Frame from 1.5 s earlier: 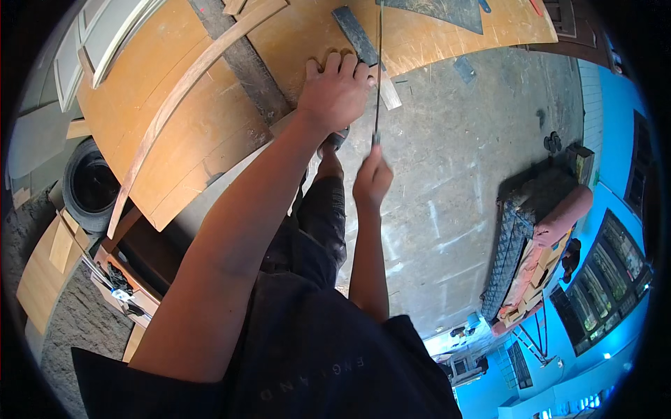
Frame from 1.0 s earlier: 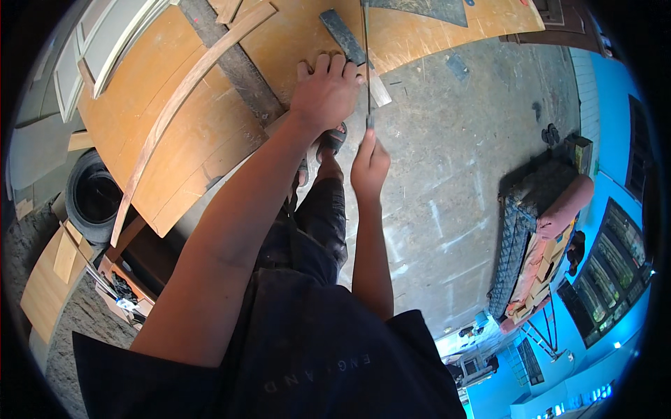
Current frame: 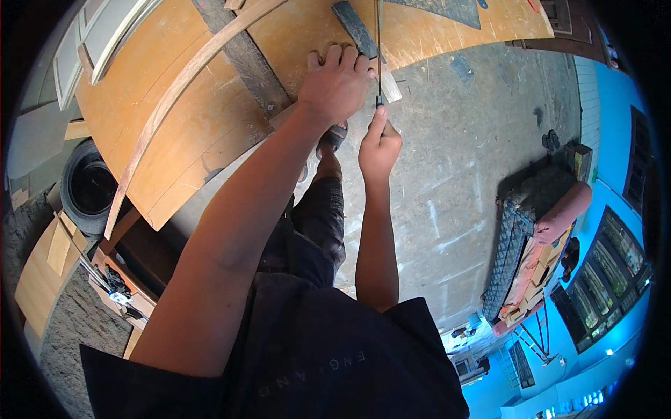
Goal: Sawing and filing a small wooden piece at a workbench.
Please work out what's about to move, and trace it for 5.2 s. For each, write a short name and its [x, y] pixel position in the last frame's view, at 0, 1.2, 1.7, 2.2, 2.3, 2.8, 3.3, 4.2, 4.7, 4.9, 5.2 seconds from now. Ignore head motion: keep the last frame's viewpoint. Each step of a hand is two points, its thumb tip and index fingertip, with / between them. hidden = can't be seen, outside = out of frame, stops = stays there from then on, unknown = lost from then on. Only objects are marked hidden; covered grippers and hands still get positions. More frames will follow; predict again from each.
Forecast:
hand saw with dark handle: [380, 52] [376, 122] [374, 112] [376, 117] [379, 121] [379, 124] [378, 117] [380, 98] [378, 94] [378, 90] [377, 88]
right hand: [382, 110]/[369, 135] [374, 175]/[361, 190] [371, 165]/[359, 179] [371, 170]/[360, 186] [373, 170]/[362, 185] [372, 177]/[360, 193] [373, 167]/[362, 187] [372, 157]/[360, 174] [373, 157]/[361, 181] [374, 142]/[361, 160] [372, 147]/[359, 161]

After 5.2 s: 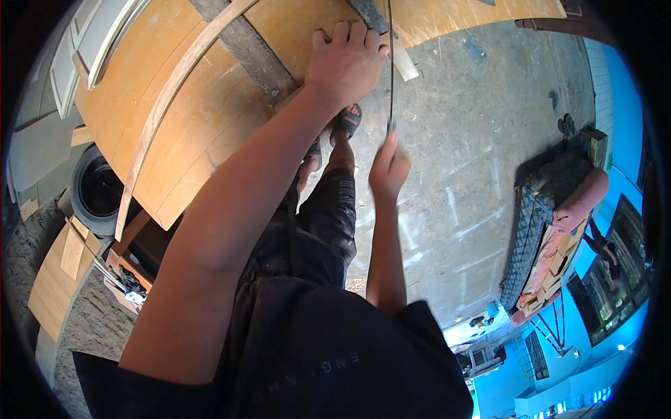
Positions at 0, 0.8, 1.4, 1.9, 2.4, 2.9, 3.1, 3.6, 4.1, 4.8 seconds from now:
hand saw with dark handle: [392, 71] [395, 28] [388, 51] [390, 52] [387, 51] [387, 58] [388, 84] [388, 65] [391, 94] [393, 99]
left hand: [382, 53]/[366, 44] [384, 55]/[371, 46] [379, 57]/[363, 47] [378, 51]/[364, 41] [377, 54]/[363, 45] [380, 51]/[365, 40] [383, 48]/[368, 36] [383, 43]/[366, 34] [380, 36]/[361, 28] [377, 42]/[363, 35]
right hand: [389, 134]/[377, 149] [394, 78]/[383, 105] [390, 114]/[378, 139] [387, 108]/[371, 117] [386, 106]/[372, 120] [382, 114]/[369, 121] [386, 141]/[370, 167] [386, 121]/[371, 144] [397, 154]/[383, 179] [403, 158]/[387, 184]

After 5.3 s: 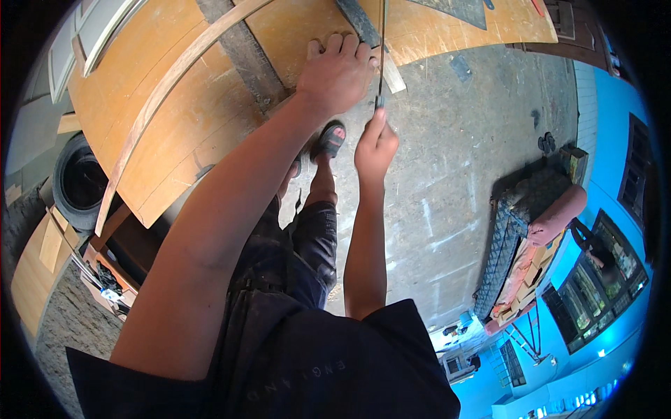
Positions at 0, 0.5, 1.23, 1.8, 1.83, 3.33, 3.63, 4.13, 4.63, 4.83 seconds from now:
hand saw with dark handle: [382, 54] [374, 57] [373, 86] [384, 33] [378, 35] [376, 39] [368, 106] [369, 104] [368, 99] [375, 47]
right hand: [378, 112]/[365, 128] [373, 120]/[358, 142] [371, 142]/[358, 164] [376, 108]/[363, 133] [375, 105]/[362, 129] [372, 105]/[355, 130] [365, 158]/[351, 179] [366, 154]/[355, 174] [369, 150]/[356, 177] [373, 111]/[361, 140]

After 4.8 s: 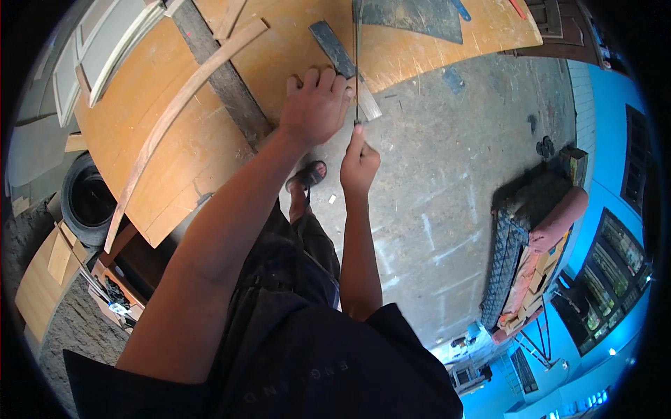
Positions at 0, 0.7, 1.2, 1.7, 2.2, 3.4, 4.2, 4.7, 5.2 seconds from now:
hand saw with dark handle: [356, 71] [359, 150] [357, 149] [359, 153] [361, 156] [364, 57] [359, 139] stops
right hand: [357, 136]/[349, 164] [356, 196]/[346, 215] [353, 189]/[343, 207] [355, 195]/[345, 217] [355, 199]/[344, 220] [361, 115]/[351, 139] [357, 186]/[349, 210] stops

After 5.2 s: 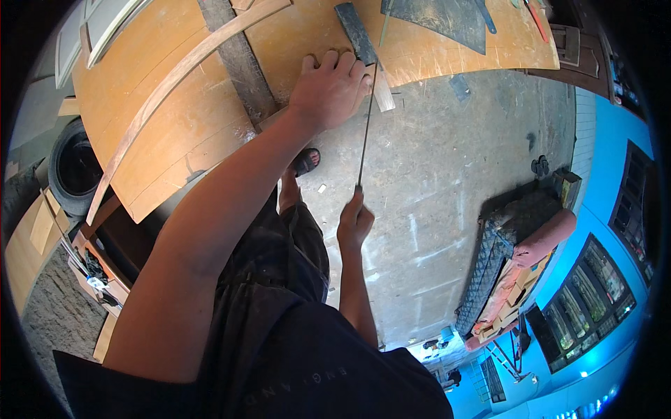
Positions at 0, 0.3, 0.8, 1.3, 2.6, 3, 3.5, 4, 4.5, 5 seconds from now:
hand saw with dark handle: [366, 136] [374, 67] [379, 69] [386, 53] [370, 147] [374, 120] [376, 107] [373, 93] [373, 86] [379, 73]
right hand: [358, 183]/[344, 207] [365, 132]/[350, 156] [364, 136]/[351, 160] [372, 118]/[357, 139] [360, 191]/[347, 216] [362, 169]/[349, 196] [363, 162]/[350, 183] [362, 151]/[349, 171] [364, 146]/[349, 173] [365, 134]/[352, 155]

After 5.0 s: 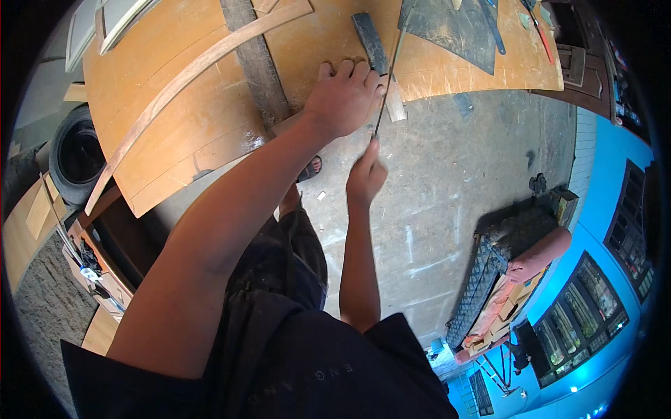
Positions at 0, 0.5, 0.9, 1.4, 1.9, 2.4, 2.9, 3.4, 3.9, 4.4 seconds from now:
hand saw with dark handle: [388, 86] [380, 148] [433, 167] [400, 113] [437, 173] [416, 169] [378, 124] [379, 119] [363, 152] [367, 149]
left hand: [380, 93]/[367, 84] [379, 96]/[369, 86] [373, 93]/[363, 83] [366, 92]/[355, 82] [371, 112]/[359, 90] [363, 118]/[355, 96] [370, 90]/[361, 84] stops
right hand: [371, 145]/[356, 165] [367, 191]/[365, 214] [385, 192]/[374, 211] [371, 157]/[360, 167] [395, 201]/[387, 216] [380, 198]/[372, 209] [371, 178]/[355, 196] [371, 182]/[357, 197] [355, 200]/[337, 219] [363, 194]/[347, 212]

